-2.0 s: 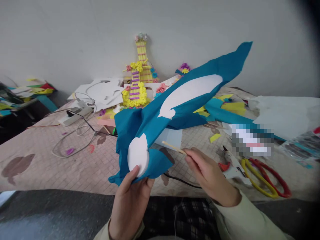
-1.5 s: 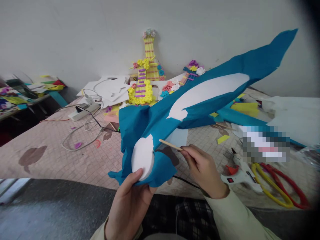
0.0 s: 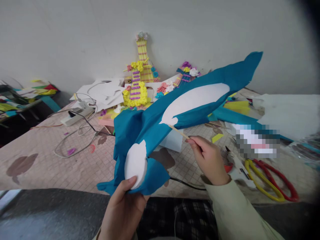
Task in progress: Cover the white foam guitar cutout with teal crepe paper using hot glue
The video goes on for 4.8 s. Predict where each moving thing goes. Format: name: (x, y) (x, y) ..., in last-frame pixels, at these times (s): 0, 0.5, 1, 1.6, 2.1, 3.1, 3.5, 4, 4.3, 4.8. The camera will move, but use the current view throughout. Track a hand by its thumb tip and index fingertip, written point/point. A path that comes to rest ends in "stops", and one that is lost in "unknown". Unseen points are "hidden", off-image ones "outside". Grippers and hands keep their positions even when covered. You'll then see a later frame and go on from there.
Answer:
white foam guitar cutout with teal crepe paper: (156, 133) (156, 133) (156, 133) (157, 134) (158, 136) (163, 137) (156, 132) (161, 127) (157, 131) (161, 134)
thin wooden stick: (181, 133) (179, 138) (174, 147) (177, 150) (186, 140) (175, 147) (187, 146) (192, 150) stops
white hot glue gun: (238, 169) (238, 169) (238, 169) (238, 169) (238, 169) (238, 169) (238, 169) (238, 171) (268, 186) (198, 158)
left hand: (137, 176)/(134, 157) (138, 176)/(134, 158) (138, 176)/(133, 158) (139, 176)/(133, 158) (137, 178)/(133, 161) (139, 180)/(145, 167) (137, 175)/(140, 160) (158, 147)/(155, 138) (151, 154)/(152, 147) (159, 162)/(164, 159)
right hand: (189, 143)/(185, 143) (190, 145)/(186, 145) (186, 156)/(181, 153) (187, 157)/(182, 155) (194, 151)/(191, 149) (183, 138)/(176, 144) (189, 155)/(186, 159) (225, 174)/(231, 196) (237, 184)/(235, 182) (180, 161)/(180, 158)

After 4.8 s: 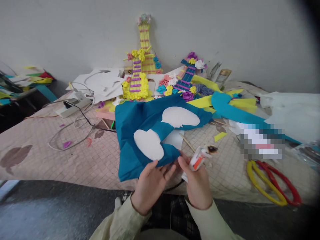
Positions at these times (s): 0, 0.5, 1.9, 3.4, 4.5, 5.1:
white foam guitar cutout with teal crepe paper: (162, 131) (167, 133) (179, 133) (166, 115) stops
white hot glue gun: (200, 158) (204, 155) (227, 157) (245, 162) (257, 168) (247, 158)
left hand: (159, 160)/(164, 158) (154, 230)/(165, 204) (132, 179)/(144, 167) (155, 155)/(160, 159) (173, 131)/(174, 132) (172, 133)/(175, 133)
right hand: (180, 160)/(180, 157) (184, 157)/(191, 161) (207, 157)/(212, 159) (238, 164)/(224, 152) (244, 177)/(233, 178) (236, 160)/(228, 159)

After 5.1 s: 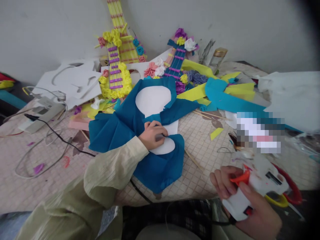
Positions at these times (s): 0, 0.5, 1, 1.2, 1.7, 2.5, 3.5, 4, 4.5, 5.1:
white hot glue gun: (255, 181) (252, 176) (240, 166) (231, 156) (200, 133) (190, 128) (189, 126) (192, 126) (195, 127) (201, 131)
left hand: (163, 138)/(166, 138) (169, 140)/(172, 139) (164, 134)/(169, 133) (159, 132)/(161, 125) (153, 144)/(150, 137) (156, 149)/(152, 144) stops
right hand: (239, 180)/(228, 177) (234, 179)/(226, 176) (219, 172)/(215, 173) (210, 164)/(205, 164) (190, 142)/(192, 153) (182, 134)/(191, 146) (182, 132)/(192, 145) (184, 132)/(195, 146) (188, 134)/(200, 149) (193, 137)/(204, 151)

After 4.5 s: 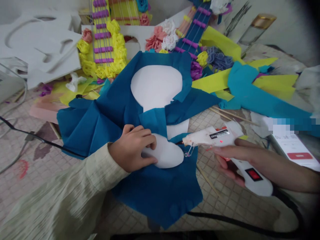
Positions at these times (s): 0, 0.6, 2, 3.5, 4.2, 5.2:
white hot glue gun: (222, 138) (231, 146) (260, 172) (287, 171) (236, 163) (240, 166)
left hand: (155, 159)/(151, 150) (155, 160)/(151, 150) (155, 158)/(150, 149) (155, 158)/(150, 149) (155, 159)/(151, 149) (162, 168)/(172, 153)
right hand: (210, 148)/(226, 173) (216, 153)/(232, 178) (250, 179)/(246, 192) (260, 178)/(261, 198) (229, 170)/(245, 196) (178, 148)/(176, 154)

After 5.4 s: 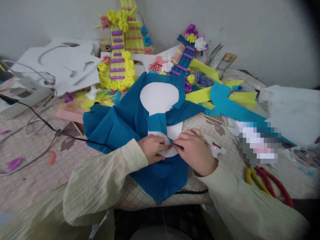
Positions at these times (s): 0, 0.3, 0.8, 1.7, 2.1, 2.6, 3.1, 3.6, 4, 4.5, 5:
white foam guitar cutout with teal crepe paper: (157, 123) (158, 123) (158, 123) (154, 134) (157, 132) stops
thin wooden stick: hidden hidden (192, 159) (186, 170) (187, 165) (186, 166) (179, 165) (178, 165) (177, 163) stops
left hand: (163, 159)/(171, 148) (162, 160)/(165, 150) (161, 159)/(164, 152) (149, 179)/(156, 177) (157, 171)/(164, 167) (154, 171)/(165, 166) (154, 170)/(165, 166) (166, 167)/(174, 156) (163, 167)/(167, 166) (164, 169)/(168, 169) (164, 170)/(167, 170)
right hand: (174, 144)/(174, 149) (175, 144)/(173, 148) (198, 164)/(199, 170) (191, 179)/(184, 171) (188, 170)/(183, 165) (190, 171)/(183, 165) (191, 176)/(182, 167) (192, 177)/(180, 170) (192, 175)/(184, 167) (192, 174)/(183, 167) (195, 177)/(182, 168)

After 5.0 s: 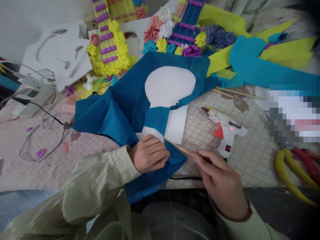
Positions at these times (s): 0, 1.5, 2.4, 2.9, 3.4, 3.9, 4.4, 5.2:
white foam guitar cutout with teal crepe paper: (157, 118) (156, 118) (157, 119) (158, 121) (157, 121) (156, 124) (157, 124) (159, 131)
thin wooden stick: (180, 148) (184, 152) (193, 157) (192, 167) (186, 167) (189, 159) (188, 157) (193, 151)
left hand: (167, 156)/(170, 156) (165, 156)/(169, 156) (165, 149)/(174, 144) (172, 144)/(178, 143) (173, 144)/(176, 142) (169, 152)/(173, 152) (165, 152)/(171, 153) (151, 178)/(165, 169)
right hand: (203, 162)/(186, 154) (199, 168)/(191, 159) (205, 175)/(200, 162) (199, 178)/(191, 165) (193, 180)/(185, 167) (202, 177)/(191, 166) (202, 174)/(191, 163) (207, 170)/(197, 158)

